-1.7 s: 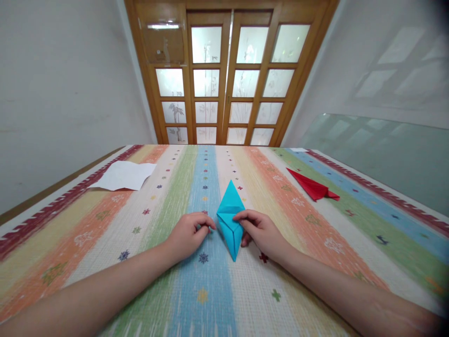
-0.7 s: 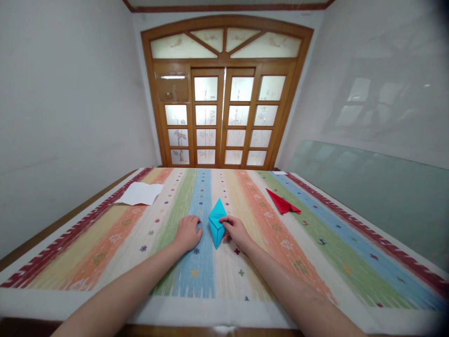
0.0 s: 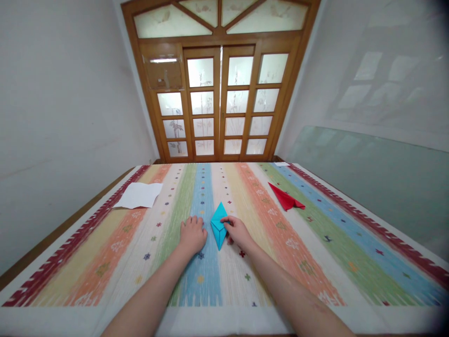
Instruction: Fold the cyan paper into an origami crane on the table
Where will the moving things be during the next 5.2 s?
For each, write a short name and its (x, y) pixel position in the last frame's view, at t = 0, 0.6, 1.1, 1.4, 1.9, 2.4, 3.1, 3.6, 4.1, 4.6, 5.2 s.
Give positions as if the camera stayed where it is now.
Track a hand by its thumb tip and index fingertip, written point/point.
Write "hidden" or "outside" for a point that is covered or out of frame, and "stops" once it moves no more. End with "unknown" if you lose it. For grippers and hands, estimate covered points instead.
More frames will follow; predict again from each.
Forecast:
cyan origami paper: (220, 224) (220, 223) (218, 222) (221, 219) (223, 216) (224, 215) (217, 221) (217, 227) (219, 225) stops
left hand: (204, 229)/(204, 225) (213, 227)/(215, 218) (214, 228)/(215, 221) (217, 233)/(209, 211) (220, 235)/(213, 215) (220, 237)/(217, 222) (215, 227)/(211, 214) (210, 219)/(209, 221) (213, 223)/(214, 219) (217, 227)/(215, 222) (217, 228)/(215, 219)

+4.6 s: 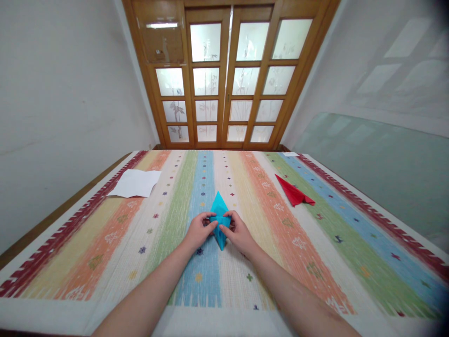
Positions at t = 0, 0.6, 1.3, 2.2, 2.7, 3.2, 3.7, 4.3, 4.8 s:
left hand: (218, 222)/(216, 216) (218, 222)/(216, 212) (217, 223)/(215, 209) (211, 224)/(211, 207) (210, 221)/(211, 208) (207, 213)/(216, 214) (213, 217)/(215, 211) (211, 215)/(213, 215) (215, 220)/(214, 217)
right hand: (221, 226)/(224, 219) (221, 226)/(226, 220) (226, 220)/(227, 213) (229, 224)/(228, 212) (229, 219)/(231, 215) (227, 217)/(224, 218) (227, 216)/(222, 214) (236, 212)/(223, 218) (224, 220)/(219, 216)

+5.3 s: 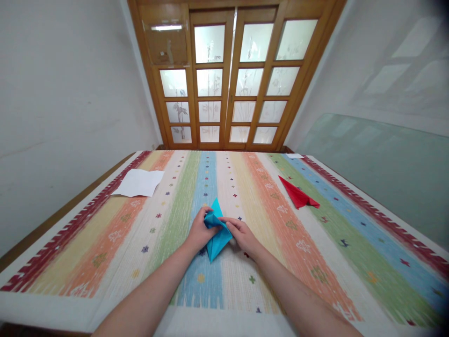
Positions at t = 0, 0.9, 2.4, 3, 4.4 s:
cyan origami paper: (217, 230) (214, 231) (216, 242) (216, 239) (221, 227)
left hand: (220, 227)/(214, 212) (220, 223)/(216, 213) (208, 210)/(210, 213) (201, 207)/(204, 206) (218, 218)/(215, 226)
right hand: (226, 223)/(218, 221) (222, 224)/(216, 231) (218, 240)/(212, 233) (218, 231)/(222, 239) (220, 227)/(220, 222)

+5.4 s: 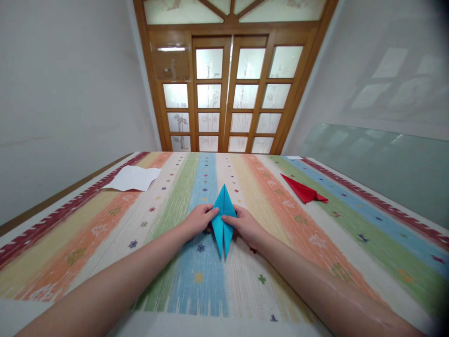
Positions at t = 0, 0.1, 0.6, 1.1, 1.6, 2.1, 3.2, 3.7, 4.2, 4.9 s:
cyan origami paper: (224, 219) (224, 218) (223, 216) (225, 217) (225, 219) (227, 224) (224, 225) (224, 228) (227, 222) (222, 229)
left hand: (221, 209)/(219, 218) (218, 205)/(218, 215) (214, 207)/(213, 208) (214, 208)/(214, 215) (217, 213)/(215, 217) (216, 212)/(216, 221) (219, 218)/(210, 219) (217, 222)/(221, 219) (224, 232)/(226, 211) (217, 212)/(216, 222)
right hand: (221, 217)/(218, 209) (221, 216)/(219, 209) (223, 213)/(220, 208) (225, 213)/(221, 211) (224, 215)/(221, 212) (224, 217)/(221, 218) (221, 221)/(217, 222) (220, 225)/(215, 225) (224, 216)/(221, 216) (218, 225)/(218, 226)

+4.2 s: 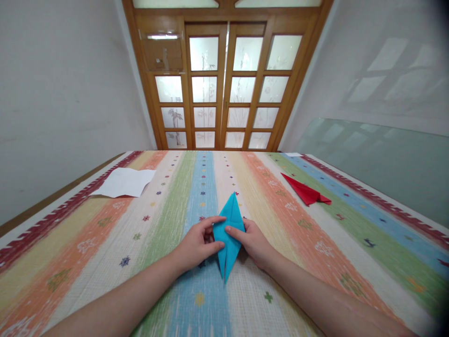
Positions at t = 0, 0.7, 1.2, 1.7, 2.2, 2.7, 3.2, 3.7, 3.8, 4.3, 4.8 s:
cyan origami paper: (229, 234) (223, 241) (223, 240) (214, 219) (226, 216) (232, 219) (223, 231) (223, 234) (224, 233) (224, 237) (222, 238)
left hand: (226, 246)/(226, 220) (217, 223)/(216, 233) (220, 228)/(218, 228) (205, 211)/(202, 215) (216, 220)/(214, 217) (210, 222)/(208, 213) (214, 224)/(210, 220) (219, 229)/(213, 229) (218, 228)/(215, 230) (224, 233)/(217, 217) (223, 232)/(218, 217)
right hand: (225, 228)/(222, 225) (219, 238)/(219, 237) (221, 244)/(221, 229) (239, 210)/(227, 215) (222, 231)/(219, 225) (233, 218)/(230, 224) (220, 232)/(219, 239) (220, 232)/(219, 243) (220, 231)/(220, 242) (221, 233)/(215, 237) (221, 233)/(216, 235)

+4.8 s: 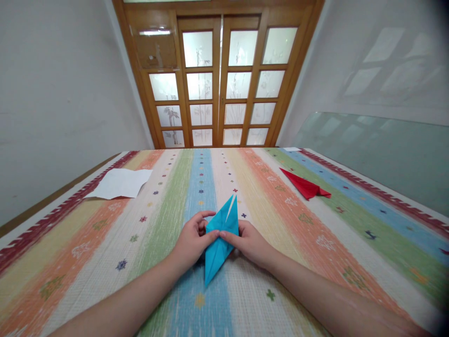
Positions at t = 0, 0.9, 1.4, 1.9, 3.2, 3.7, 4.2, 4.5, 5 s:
cyan origami paper: (222, 236) (228, 232) (235, 218) (237, 238) (224, 234) (225, 232) (226, 230) (226, 233) (223, 235)
left hand: (222, 230)/(217, 215) (224, 232)/(215, 242) (217, 223)/(212, 239) (216, 230)/(216, 248) (216, 221)/(216, 241) (216, 220)/(218, 232) (217, 221)/(219, 229) (222, 228)/(223, 230) (222, 228)/(216, 235)
right hand: (220, 231)/(215, 234) (226, 223)/(224, 226) (235, 212)/(236, 222) (232, 235)/(227, 231) (223, 226)/(225, 229) (224, 227)/(222, 221) (224, 228)/(222, 222) (222, 229)/(221, 230) (220, 234)/(217, 235)

